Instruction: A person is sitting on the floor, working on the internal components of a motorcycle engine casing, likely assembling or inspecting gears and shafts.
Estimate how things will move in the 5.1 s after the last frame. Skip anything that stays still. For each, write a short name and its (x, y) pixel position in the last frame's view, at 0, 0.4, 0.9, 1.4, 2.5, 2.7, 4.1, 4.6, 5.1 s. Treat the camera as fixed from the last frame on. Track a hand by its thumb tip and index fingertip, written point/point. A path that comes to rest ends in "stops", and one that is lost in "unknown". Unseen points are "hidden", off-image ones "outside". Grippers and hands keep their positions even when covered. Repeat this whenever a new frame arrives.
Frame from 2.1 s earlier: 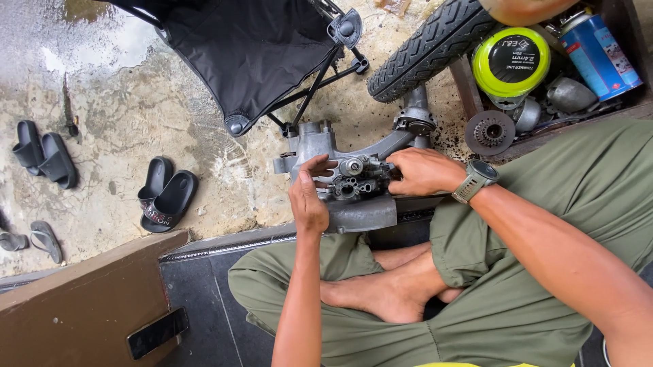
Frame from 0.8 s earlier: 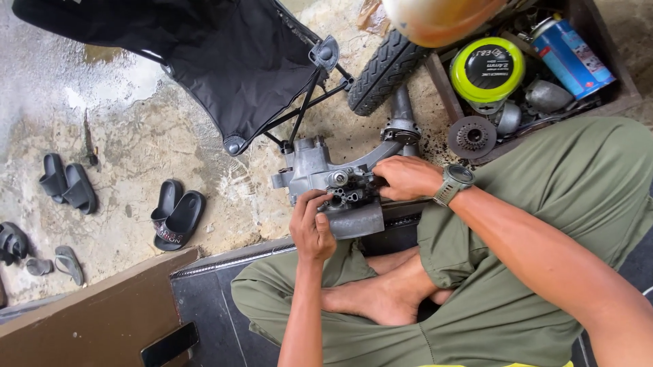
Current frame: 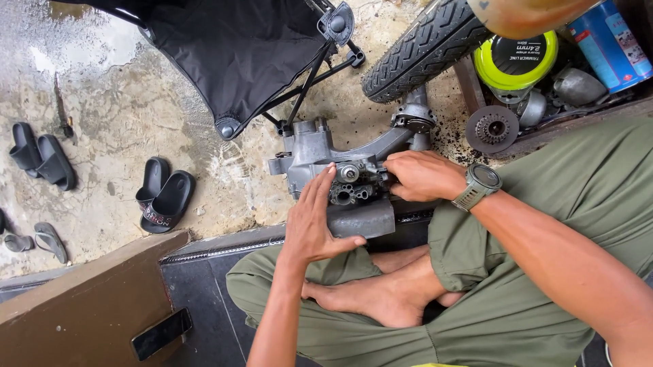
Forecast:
left hand: (370, 244)/(335, 165) (369, 245)/(341, 163) (373, 248)/(347, 161) (373, 245)/(347, 158) (244, 197)/(267, 163) (242, 184)/(266, 167) (275, 151)/(280, 161) (258, 154)/(263, 165) (349, 214)/(341, 163)
right hand: (396, 186)/(400, 180) (396, 186)/(398, 179) (399, 187)/(388, 169) (398, 198)/(390, 165) (395, 196)/(388, 171) (395, 196)/(390, 170) (404, 188)/(398, 175) (396, 195)/(395, 172) (399, 184)/(399, 178)

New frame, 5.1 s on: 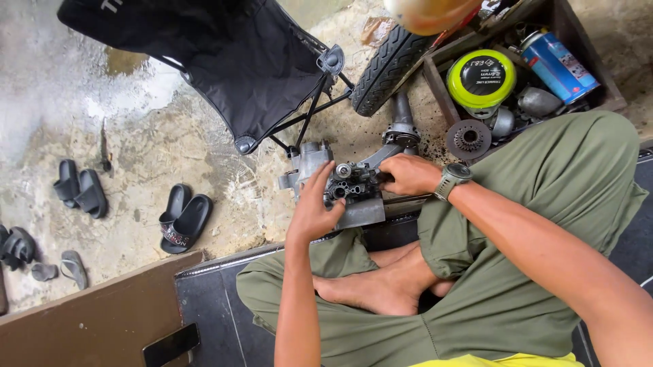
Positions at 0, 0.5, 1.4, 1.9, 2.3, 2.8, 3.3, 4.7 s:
left hand: (342, 202)/(335, 161) (338, 206)/(335, 164) (336, 199)/(332, 162) (336, 201)/(330, 161) (318, 179)/(328, 164) (321, 182)/(327, 165) (322, 182)/(328, 165) (330, 185)/(330, 164)
right hand: (386, 186)/(387, 182) (380, 184)/(389, 189) (381, 183)/(383, 187) (369, 182)/(385, 188) (371, 182)/(386, 184) (372, 179)/(384, 182) (372, 183)/(382, 184) (367, 182)/(382, 183)

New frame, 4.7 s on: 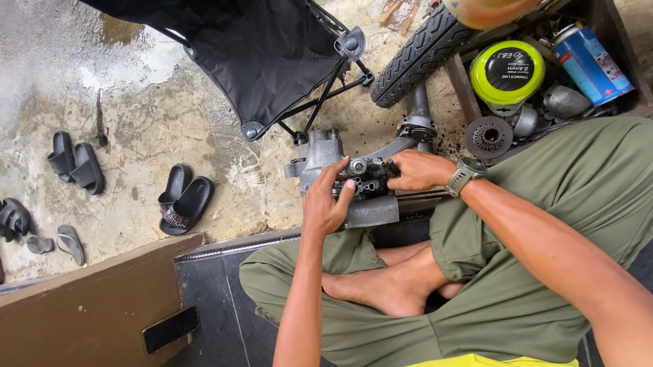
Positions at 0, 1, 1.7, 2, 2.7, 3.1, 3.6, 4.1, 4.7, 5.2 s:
left hand: (350, 183)/(349, 159) (365, 194)/(348, 156) stops

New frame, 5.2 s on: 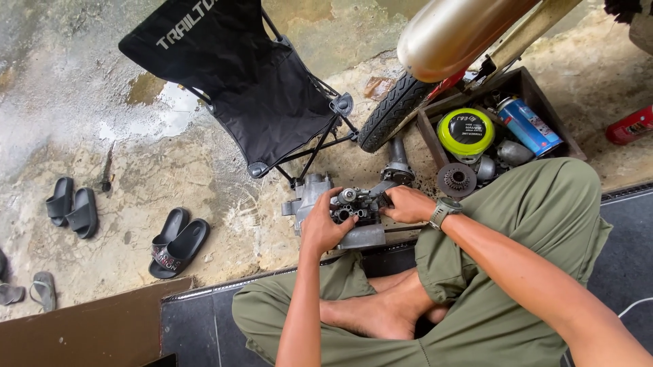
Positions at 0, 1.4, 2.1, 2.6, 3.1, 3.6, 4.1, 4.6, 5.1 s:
left hand: (356, 218)/(342, 187) (359, 220)/(344, 187) (329, 198)/(336, 188) (319, 195)/(331, 186) stops

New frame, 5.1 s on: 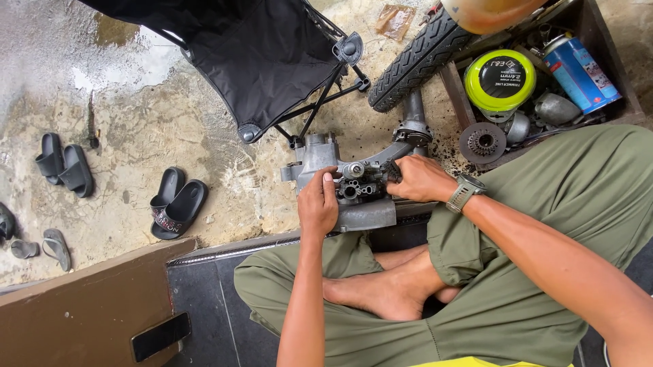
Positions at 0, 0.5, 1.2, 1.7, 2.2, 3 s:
right hand: (387, 184)/(411, 188) (394, 181)/(406, 189) (384, 182)/(399, 190) (385, 184)/(403, 189) (386, 185)/(406, 183) (388, 179)/(393, 186)

